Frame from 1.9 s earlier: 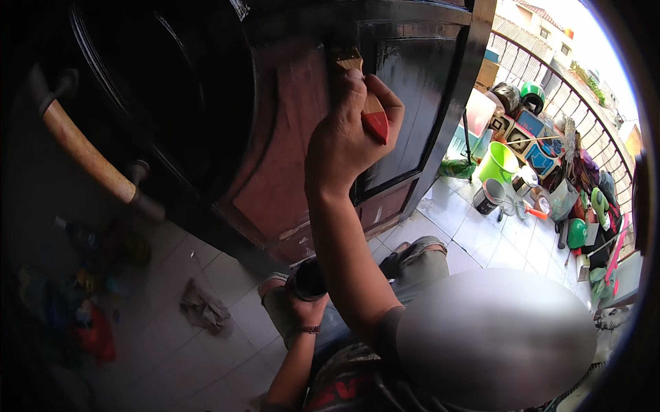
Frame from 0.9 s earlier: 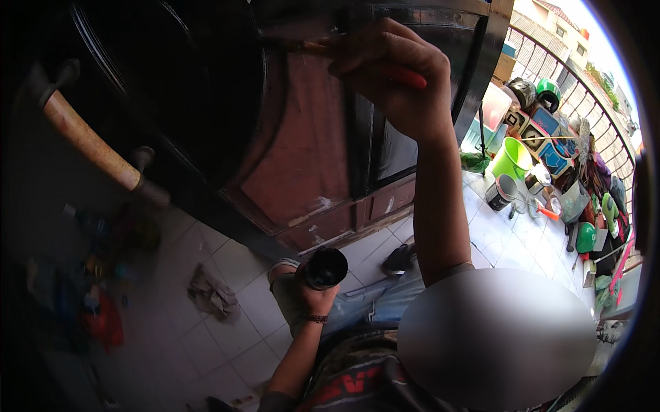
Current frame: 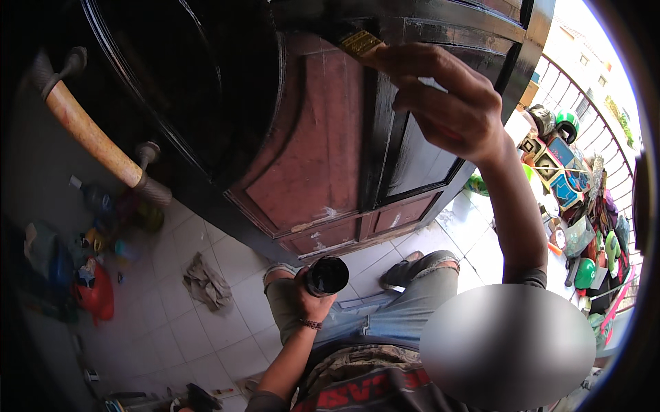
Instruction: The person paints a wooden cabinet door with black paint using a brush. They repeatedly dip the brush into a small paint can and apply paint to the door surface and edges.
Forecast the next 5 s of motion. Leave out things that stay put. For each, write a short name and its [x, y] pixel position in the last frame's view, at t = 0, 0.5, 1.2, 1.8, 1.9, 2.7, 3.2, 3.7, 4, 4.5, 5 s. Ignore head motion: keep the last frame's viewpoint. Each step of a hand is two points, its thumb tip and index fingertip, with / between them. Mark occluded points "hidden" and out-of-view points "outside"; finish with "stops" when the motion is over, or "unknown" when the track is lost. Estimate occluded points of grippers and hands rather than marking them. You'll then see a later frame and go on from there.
paintbrush with red-tipped wooden handle: [379, 57] [358, 80] [405, 73] [348, 71] [343, 61] [362, 80] [393, 102] [342, 94] [371, 76] [332, 95] [389, 82]
right hand: [402, 101]/[403, 100] [390, 120]/[389, 116] [405, 89]/[410, 92] [333, 79]/[339, 77] [320, 70]/[330, 65] [346, 74]/[356, 74] [390, 85]/[400, 96] [320, 107]/[331, 105] [352, 85]/[363, 85] [348, 121]/[347, 125] [385, 105]/[384, 99]

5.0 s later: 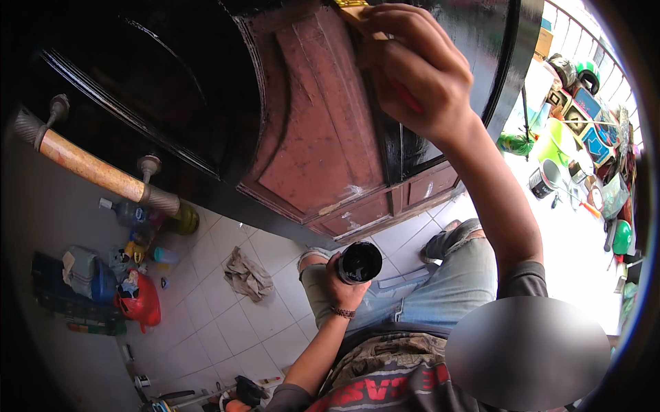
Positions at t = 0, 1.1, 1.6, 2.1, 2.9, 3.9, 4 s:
paintbrush with red-tipped wooden handle: [373, 36] [350, 28] [351, 27] [315, 37] [306, 86] [301, 32] [312, 36]
right hand: [376, 63]/[370, 55] [330, 94]/[332, 76] [331, 124]/[334, 94] [313, 125]/[317, 98] [287, 83]/[301, 76] [302, 41]/[285, 28] [316, 44]/[298, 32]

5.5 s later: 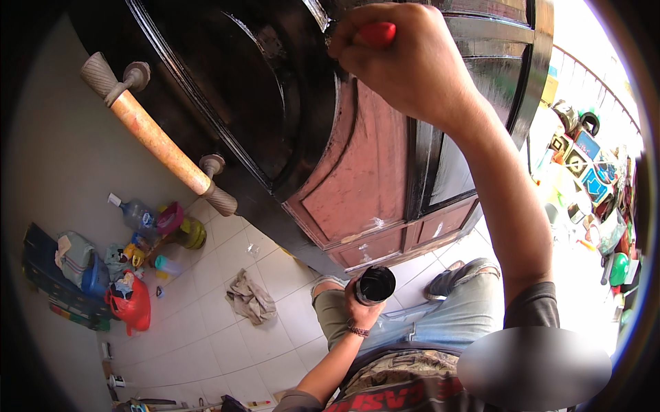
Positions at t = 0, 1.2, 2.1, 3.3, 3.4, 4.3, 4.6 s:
paintbrush with red-tipped wooden handle: [356, 37] [411, 103] [410, 84] [408, 86] [412, 90] [419, 139] [449, 212]
right hand: [348, 48]/[339, 44] [429, 104]/[428, 98] [427, 79]/[426, 77] [416, 83]/[413, 78] [421, 85]/[417, 80] [420, 152]/[427, 145] [466, 218]/[465, 212]

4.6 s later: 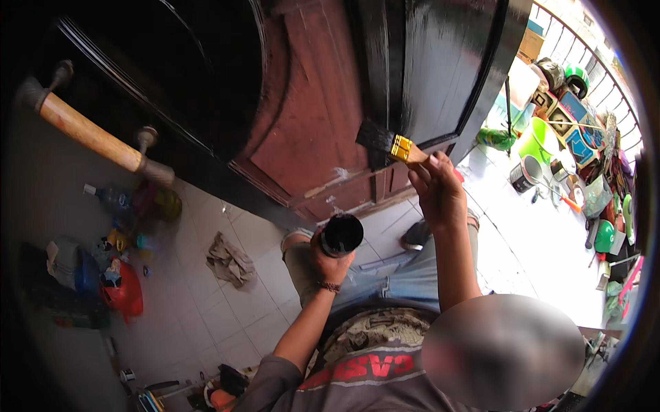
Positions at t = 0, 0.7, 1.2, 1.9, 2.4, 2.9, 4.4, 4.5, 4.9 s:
paintbrush with red-tipped wooden handle: [412, 153] [420, 197] [407, 207] [354, 251] [356, 242] [358, 234] [359, 223] [355, 230] [366, 230]
left hand: [352, 247]/[322, 228] [357, 243]/[330, 222] [359, 241]/[331, 221] [351, 248]/[320, 232] [348, 249]/[319, 231] [348, 246]/[323, 228] [342, 241]/[321, 226] stops
right hand: [433, 161]/[432, 154] [435, 199]/[438, 192] [423, 210]/[423, 202] [366, 262]/[350, 261] [352, 254]/[346, 258] [371, 236]/[354, 237] [360, 225]/[364, 218] [357, 235]/[357, 229] [377, 224]/[372, 218]

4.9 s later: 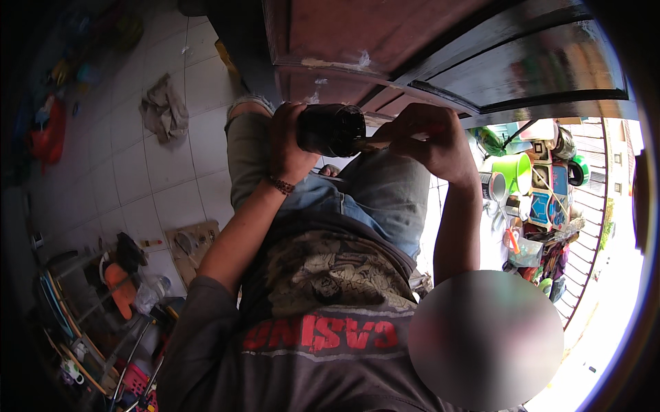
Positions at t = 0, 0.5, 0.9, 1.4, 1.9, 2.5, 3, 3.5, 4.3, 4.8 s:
paintbrush with red-tipped wooden handle: [379, 142] [424, 123] [588, 53] [556, 25] hidden hidden hidden outside [483, 31] [570, 20]
small can of black paint: [330, 130] [321, 131] [312, 126] stops
right hand: [396, 143]/[394, 134] [444, 134]/[439, 128] [573, 79]/[583, 69] [531, 59]/[536, 39] [545, 34]/[547, 14] unknown

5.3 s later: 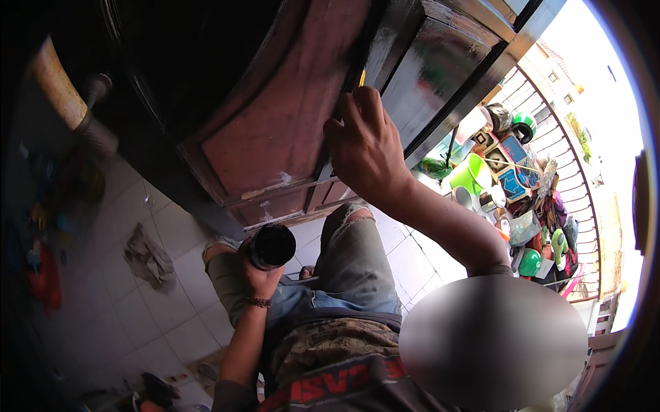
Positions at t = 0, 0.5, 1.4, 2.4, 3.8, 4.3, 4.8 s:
paintbrush with red-tipped wooden handle: [361, 87] [344, 116] [394, 77] [356, 108] [329, 141] [332, 162] [339, 152]
right hand: [336, 142]/[337, 136] [327, 170]/[325, 161] [389, 93]/[405, 83] [343, 145]/[334, 130] [330, 157]/[325, 156] [329, 182]/[324, 176] [322, 166]/[322, 161]

